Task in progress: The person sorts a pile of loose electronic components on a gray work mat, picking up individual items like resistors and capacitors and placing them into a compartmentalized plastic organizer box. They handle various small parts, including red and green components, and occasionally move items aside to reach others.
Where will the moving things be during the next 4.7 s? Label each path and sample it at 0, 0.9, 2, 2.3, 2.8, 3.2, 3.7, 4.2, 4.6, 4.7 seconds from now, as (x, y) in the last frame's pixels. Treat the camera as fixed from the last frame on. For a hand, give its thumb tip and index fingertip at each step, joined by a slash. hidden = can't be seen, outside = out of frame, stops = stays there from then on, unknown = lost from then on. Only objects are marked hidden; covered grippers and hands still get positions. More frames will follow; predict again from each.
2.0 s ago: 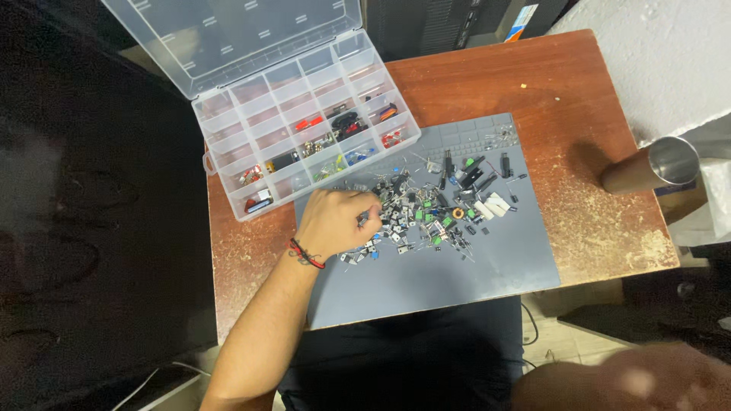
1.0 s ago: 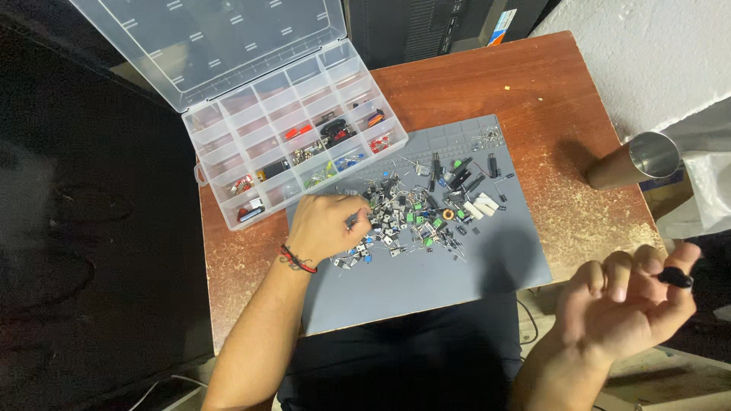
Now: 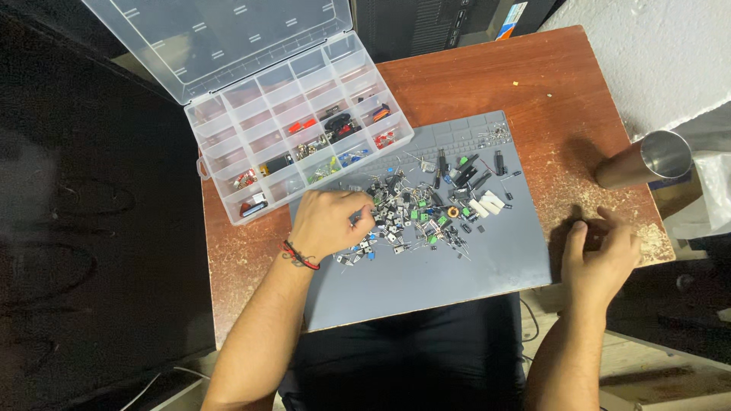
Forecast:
small green terminal block: (432, 239) (432, 239) (419, 192) (388, 199) stops
small green terminal block: (463, 160) (463, 160) (463, 160) (463, 160) (463, 160) (463, 160) (463, 160) (454, 161) (446, 163) (426, 176)
left hand: (362, 209)/(365, 212) (367, 211)/(376, 206) (378, 210)/(387, 201) (387, 207)/(389, 190) (388, 205)/(394, 192) (387, 203)/(390, 196) (387, 202)/(392, 196) (387, 202)/(388, 193) (383, 199)/(386, 195) (382, 198)/(387, 194)
right hand: (583, 226)/(603, 210) (579, 229)/(603, 217) (421, 199)/(417, 192) (390, 200)/(390, 195) (395, 199)/(394, 194) (397, 199)/(395, 190) (398, 195)/(400, 187) (461, 163)/(473, 156) (437, 167)/(436, 159) (422, 179)/(419, 170)

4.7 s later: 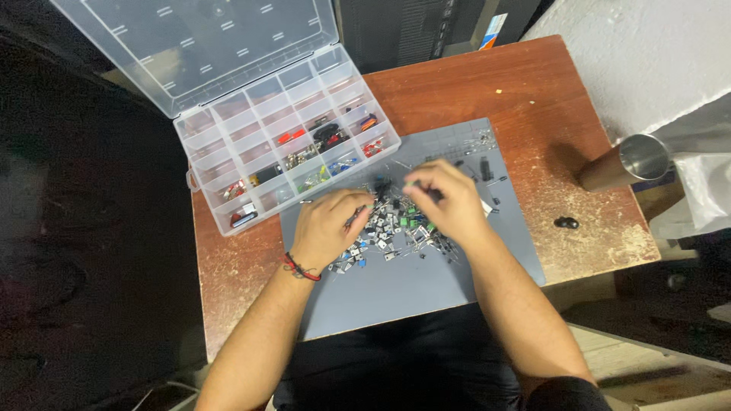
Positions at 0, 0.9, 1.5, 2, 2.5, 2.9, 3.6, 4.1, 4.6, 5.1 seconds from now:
small green terminal block: (411, 184) (385, 205) stops
right hand: (408, 187)/(405, 178) (384, 208)/(383, 200) (384, 208)/(383, 200) (382, 209)/(379, 202) (382, 208)/(379, 204) (381, 210)/(381, 205) (383, 214)/(381, 197) stops

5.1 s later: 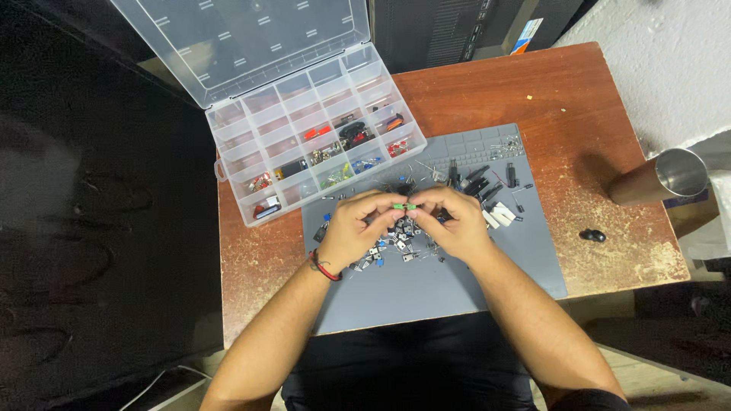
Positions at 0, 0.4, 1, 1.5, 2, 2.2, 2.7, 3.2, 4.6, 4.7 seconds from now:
left hand: (399, 213)/(406, 199) (398, 211)/(404, 197) (399, 212)/(404, 198) (399, 212)/(406, 198) (396, 205)/(401, 191) (396, 204)/(397, 188) (394, 208)/(396, 192) (394, 214)/(388, 197) (272, 154)/(276, 152) (270, 155)/(275, 151)
right hand: (409, 210)/(411, 201) (409, 209)/(411, 200) (409, 208)/(411, 200) (409, 208)/(410, 200) (408, 208)/(408, 201) (405, 210)/(403, 206) (404, 211)/(410, 197) (402, 213)/(394, 208) (417, 201)/(413, 192) (417, 201)/(414, 193)

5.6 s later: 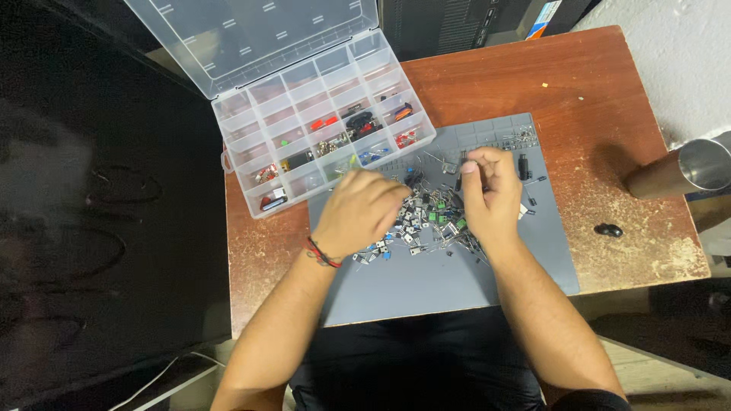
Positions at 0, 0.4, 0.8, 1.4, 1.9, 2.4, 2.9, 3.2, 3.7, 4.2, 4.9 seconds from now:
small green terminal block: (455, 169) (474, 159) (476, 159) (452, 168) (422, 192) (420, 193) stops
small green terminal block: (432, 216) (432, 216) (427, 210) (419, 200) (412, 190) (411, 195) stops
left hand: (399, 202)/(409, 192) (418, 213)/(421, 197) (433, 222)/(427, 212) (420, 205)/(422, 203) (413, 194)/(417, 179) (417, 199)/(414, 188) stops
right hand: (471, 163)/(472, 157) (478, 158)/(470, 152) (472, 160)/(468, 153) (448, 172)/(445, 165) (420, 195)/(418, 186) (422, 196)/(422, 187) (420, 197)/(420, 191) stops

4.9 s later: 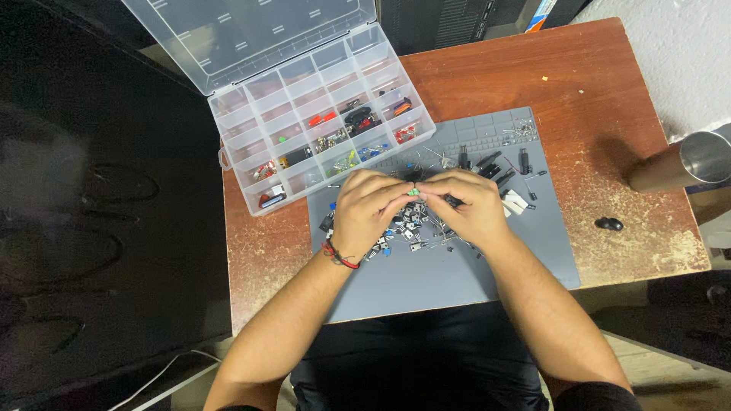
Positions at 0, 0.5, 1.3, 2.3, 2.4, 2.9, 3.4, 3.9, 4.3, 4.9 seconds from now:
small green terminal block: (417, 192) (415, 191) (416, 193) (419, 194) (418, 193) (418, 196) (417, 196) (417, 197) (419, 204) (419, 211)
small green terminal block: (411, 192) (411, 193) (412, 194) (413, 196) (411, 195) (411, 195) (412, 196) (412, 197) (413, 204) (415, 211)
left hand: (412, 192)/(414, 184) (413, 192)/(413, 184) (415, 194)/(416, 184) (415, 196)/(414, 188) (415, 195)/(414, 187) (413, 195)/(413, 187) (412, 195)/(413, 188) (413, 196)/(414, 188) (413, 202)/(416, 196) (417, 213)/(416, 207)
right hand: (421, 191)/(416, 189) (421, 192)/(417, 189) (422, 191)/(418, 189) (427, 195)/(417, 189) (424, 199)/(417, 188) (419, 199)/(419, 185) (417, 201)/(419, 190) (418, 199)/(418, 193) (418, 204)/(418, 199) (418, 212)/(418, 210)

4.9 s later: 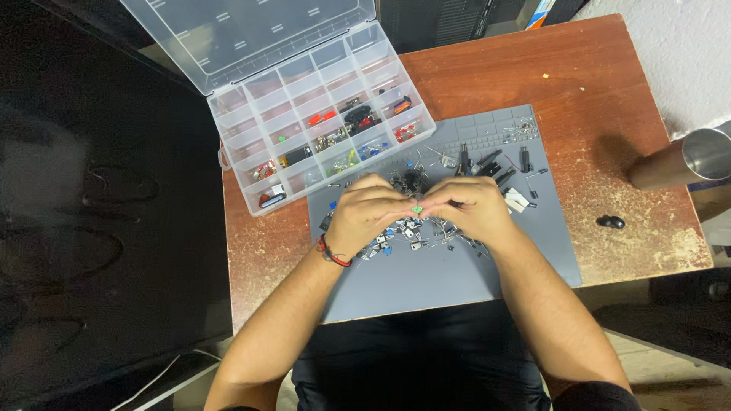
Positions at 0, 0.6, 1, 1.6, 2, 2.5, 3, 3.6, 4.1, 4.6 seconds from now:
small green terminal block: (419, 209) (421, 203) (422, 202) (421, 200) (421, 202) (421, 202) (429, 179) (435, 172) (482, 158) hidden
small green terminal block: (415, 209) (416, 204) (417, 204) (416, 200) (416, 202) (416, 202) hidden hidden (285, 135) (285, 135)
left hand: (416, 211)/(416, 205) (414, 200)/(421, 194) (413, 199)/(421, 194) (413, 199)/(420, 194) (413, 200)/(420, 195) (413, 200)/(419, 196) (333, 151)/(333, 140) (267, 137)/(269, 128) (346, 159)/(355, 149) (389, 197)/(395, 193)
right hand: (418, 210)/(418, 208) (417, 205)/(419, 202) (418, 203)/(420, 200) (419, 202)/(421, 198) (417, 203)/(421, 199) (418, 203)/(419, 198) (429, 182)/(430, 173) (436, 176)/(437, 167) (481, 158)/(487, 155) (487, 150)/(486, 144)

